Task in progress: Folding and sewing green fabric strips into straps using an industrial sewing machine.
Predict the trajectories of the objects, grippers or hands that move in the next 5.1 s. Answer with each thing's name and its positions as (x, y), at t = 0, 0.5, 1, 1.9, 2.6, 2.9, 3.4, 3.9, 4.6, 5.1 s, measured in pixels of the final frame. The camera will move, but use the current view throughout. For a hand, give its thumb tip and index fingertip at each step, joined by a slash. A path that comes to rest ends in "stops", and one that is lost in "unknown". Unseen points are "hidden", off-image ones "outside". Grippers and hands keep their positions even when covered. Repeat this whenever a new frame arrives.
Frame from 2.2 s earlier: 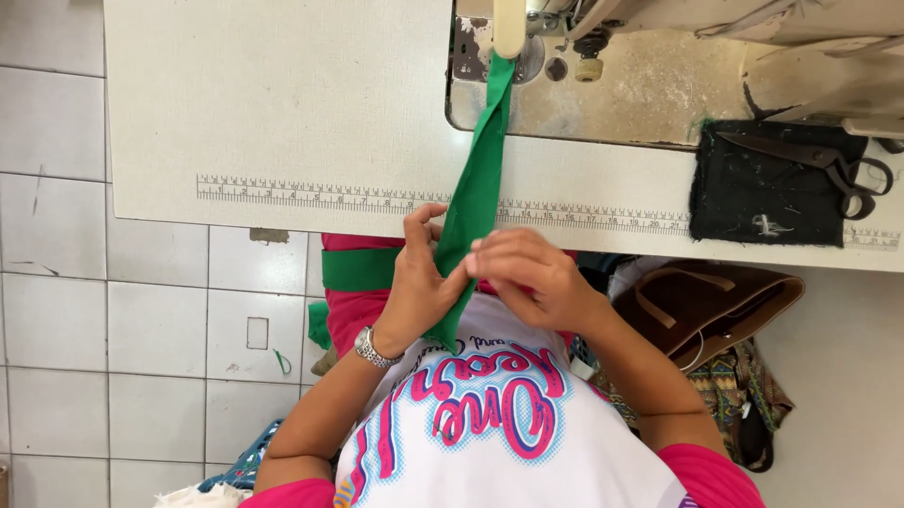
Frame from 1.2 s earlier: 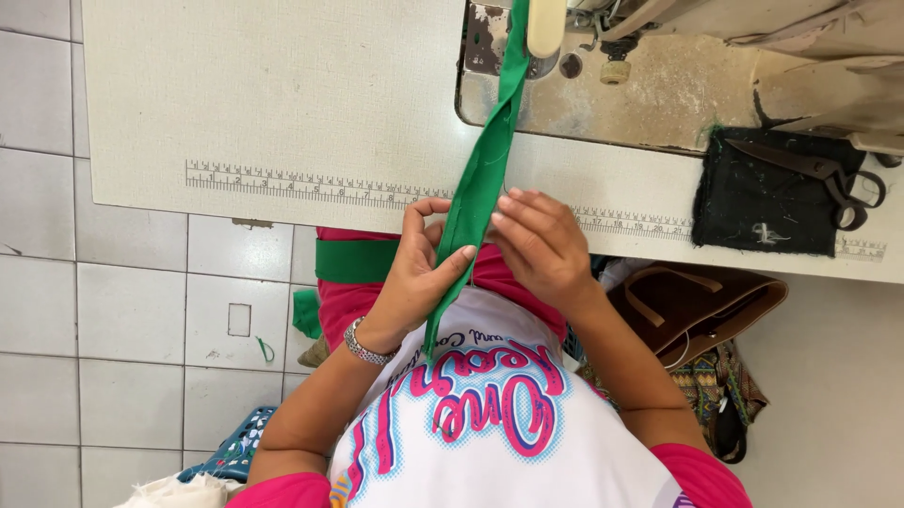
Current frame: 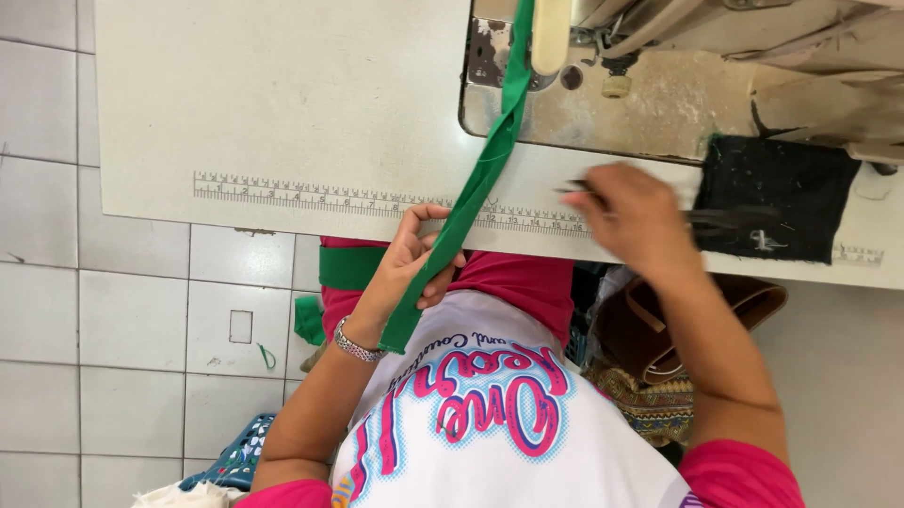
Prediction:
green fabric strip: (483, 176) (482, 173) (489, 178) (489, 208) (491, 213) (502, 197) (505, 188) (507, 187) (508, 183) (507, 193)
large dark scissors: (664, 214) (607, 206) (598, 199) (782, 210) stops
left hand: (445, 250)/(446, 215) (449, 255)/(445, 217) (455, 255)/(450, 219) (473, 264)/(466, 222) (473, 260)/(457, 212) (491, 241)/(494, 239) (492, 250)/(502, 230) (492, 246)/(499, 228) (496, 255)/(502, 228) (507, 134)/(508, 135)
right hand: (572, 186)/(592, 183) (495, 187)/(512, 181) (488, 187)/(503, 192) (509, 268)/(512, 230) (499, 223)/(493, 217) (500, 227)/(493, 220) (503, 231)/(502, 230) (506, 231)/(506, 229) (505, 229)/(506, 233) (509, 220)/(510, 227)

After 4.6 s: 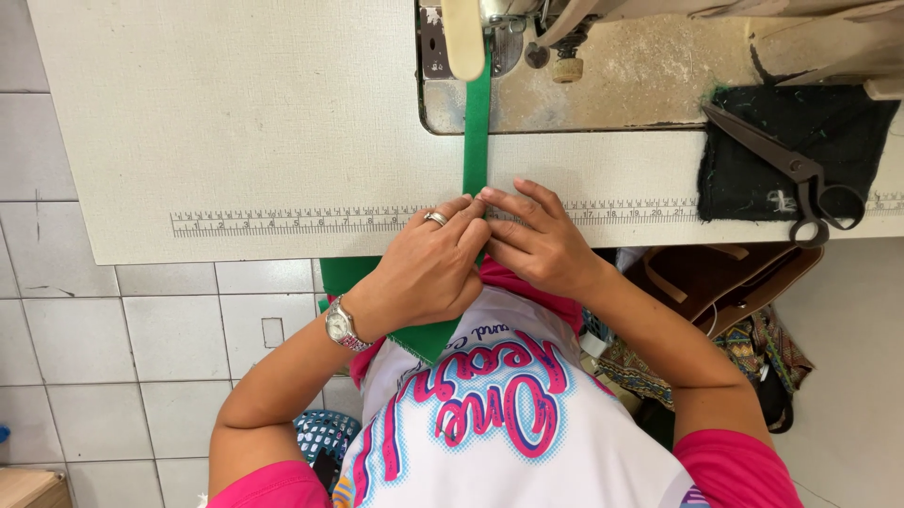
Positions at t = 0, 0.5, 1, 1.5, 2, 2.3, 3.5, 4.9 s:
green fabric strip: (476, 190) (474, 203) (481, 180) (477, 149) (472, 151) (467, 135) (477, 154) (481, 151)
left hand: (474, 267)/(477, 238) (464, 141)/(466, 141) (487, 127)/(492, 96) (481, 125)/(484, 102) (480, 113)/(478, 102) (480, 91)/(471, 81) (468, 237)/(460, 216) (473, 246)/(492, 214)
right hand: (478, 240)/(482, 243) (480, 231)/(484, 237) (490, 220)/(495, 227) (484, 180)/(482, 183) (482, 139)/(479, 143) (484, 114)/(483, 119) (482, 231)/(471, 217) (487, 262)/(480, 256)

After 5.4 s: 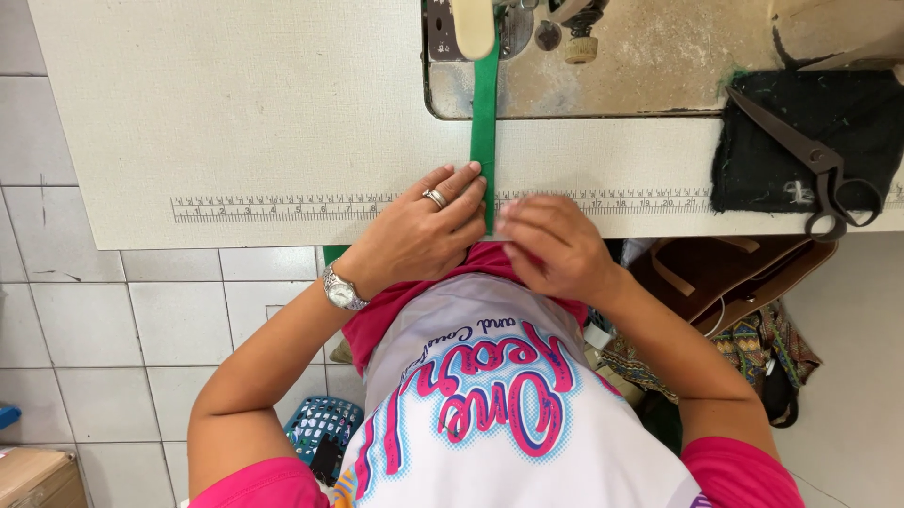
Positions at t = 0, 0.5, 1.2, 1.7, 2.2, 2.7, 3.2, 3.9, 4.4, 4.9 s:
green fabric strip: (483, 138) (483, 146) (484, 132) (490, 132) (487, 139) (488, 110) (490, 102) (496, 70) (498, 62) (499, 45)
left hand: (468, 235)/(494, 212) (472, 131)/(488, 114) (495, 109)/(493, 73) (491, 101)/(512, 69) (489, 100)/(501, 62) (489, 88)/(496, 67) (487, 93)/(489, 74) (488, 104)/(491, 93) (493, 101)/(493, 97) (494, 96)/(503, 91)
right hand: (496, 247)/(491, 228) (513, 213)/(486, 203) (519, 193)/(486, 185) (522, 167)/(488, 153) (524, 148)/(488, 130) (526, 126)/(485, 99) (519, 123)/(485, 89) (528, 117)/(504, 98) (526, 124)/(503, 110) (528, 125)/(506, 116)

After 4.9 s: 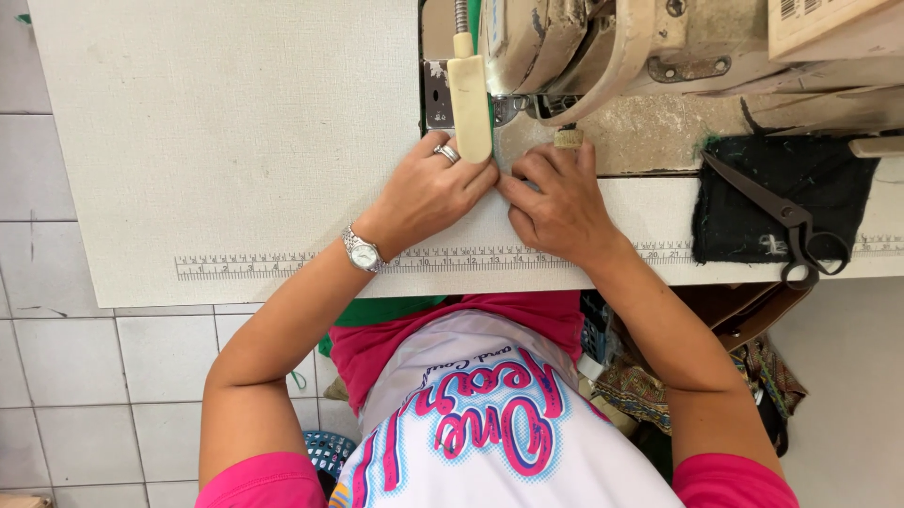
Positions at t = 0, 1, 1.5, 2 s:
green fabric strip: (492, 120) (490, 109) (490, 110) (483, 91)
left hand: (488, 166)/(496, 160) (471, 132)/(466, 129) (476, 138)/(466, 144) (470, 136)/(472, 109)
right hand: (519, 190)/(498, 182) (515, 163)/(493, 122) (511, 171)/(496, 143) (500, 173)/(493, 135)

